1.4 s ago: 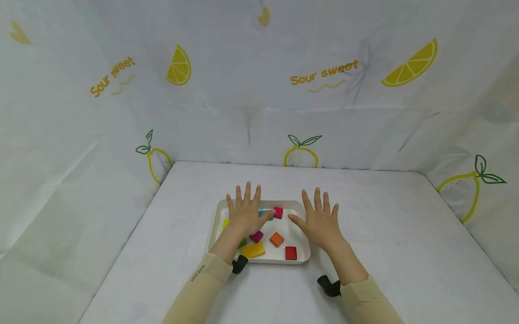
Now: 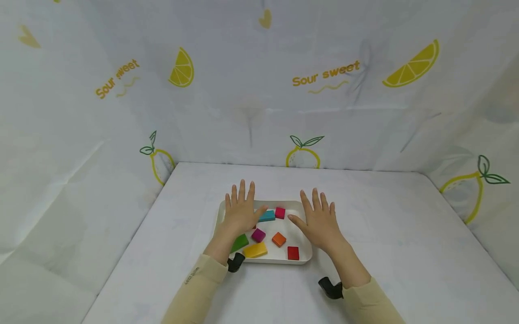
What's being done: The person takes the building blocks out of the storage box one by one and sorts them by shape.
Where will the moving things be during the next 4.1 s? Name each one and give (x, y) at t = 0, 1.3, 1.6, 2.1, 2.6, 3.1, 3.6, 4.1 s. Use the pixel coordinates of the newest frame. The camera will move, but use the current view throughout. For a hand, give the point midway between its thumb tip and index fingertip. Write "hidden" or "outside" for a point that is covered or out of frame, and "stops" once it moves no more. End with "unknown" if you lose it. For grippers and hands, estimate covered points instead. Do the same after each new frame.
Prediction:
left hand: (265, 195) (221, 223) (221, 226) unknown
right hand: (302, 205) (287, 227) (284, 231) (283, 235) (282, 239) (283, 239) (284, 239) (288, 233)

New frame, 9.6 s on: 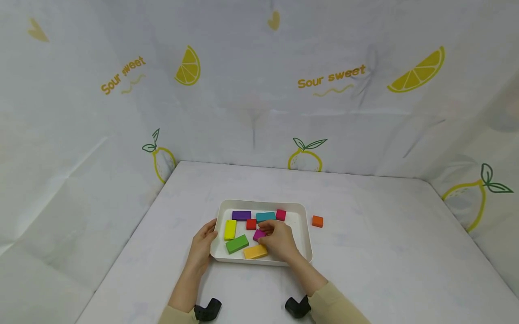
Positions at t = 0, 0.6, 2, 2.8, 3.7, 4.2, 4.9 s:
magenta square block: (259, 236) (260, 235) (320, 220) (318, 231) stops
right hand: (263, 234) (263, 234) (326, 220) (324, 231) (323, 234) (324, 233) (325, 228)

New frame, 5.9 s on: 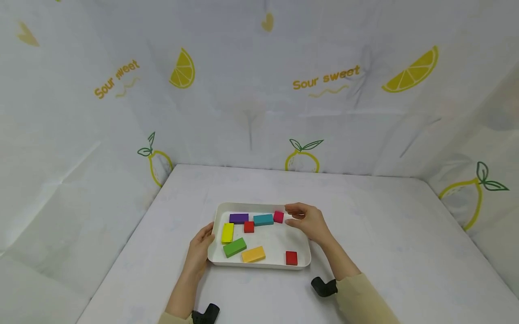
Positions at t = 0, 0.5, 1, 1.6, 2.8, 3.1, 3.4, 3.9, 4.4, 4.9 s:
pink-red square block: (278, 217) (278, 217) (278, 217) (279, 216) (279, 218) (279, 218) (280, 216) (281, 213) (300, 213) (321, 231)
right hand: (292, 215) (285, 210) (288, 212) (288, 214) (284, 216) (285, 217) (285, 215) (289, 212) (309, 213) (328, 229)

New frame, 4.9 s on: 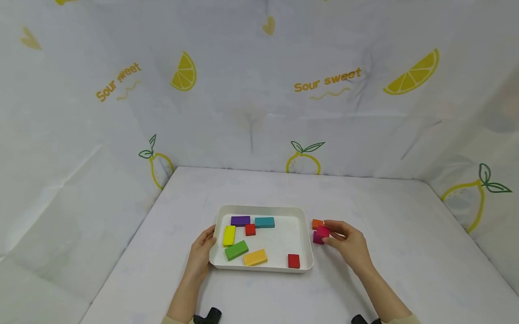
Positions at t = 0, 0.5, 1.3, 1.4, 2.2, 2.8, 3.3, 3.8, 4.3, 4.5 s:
pink-red square block: (323, 233) (321, 247) (320, 252) stops
right hand: (330, 231) (327, 245) (326, 252) (326, 252) (326, 252) (321, 240) (299, 248) (291, 251) stops

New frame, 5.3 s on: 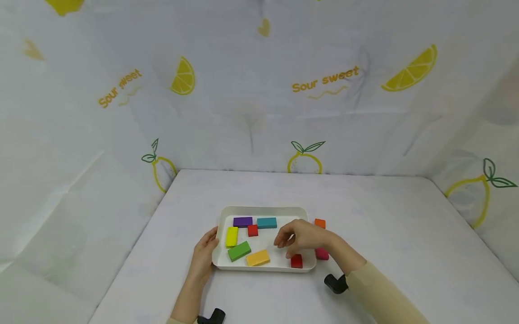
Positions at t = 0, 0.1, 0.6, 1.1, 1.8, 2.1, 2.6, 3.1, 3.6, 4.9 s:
red square block: (297, 261) (297, 261) (297, 261) (297, 261) (296, 260) (295, 260) (303, 247) (332, 256) (326, 266) (323, 270)
right hand: (288, 253) (289, 253) (291, 253) (297, 255) (298, 260) (298, 261) (309, 250) (337, 257) (330, 266) (328, 265)

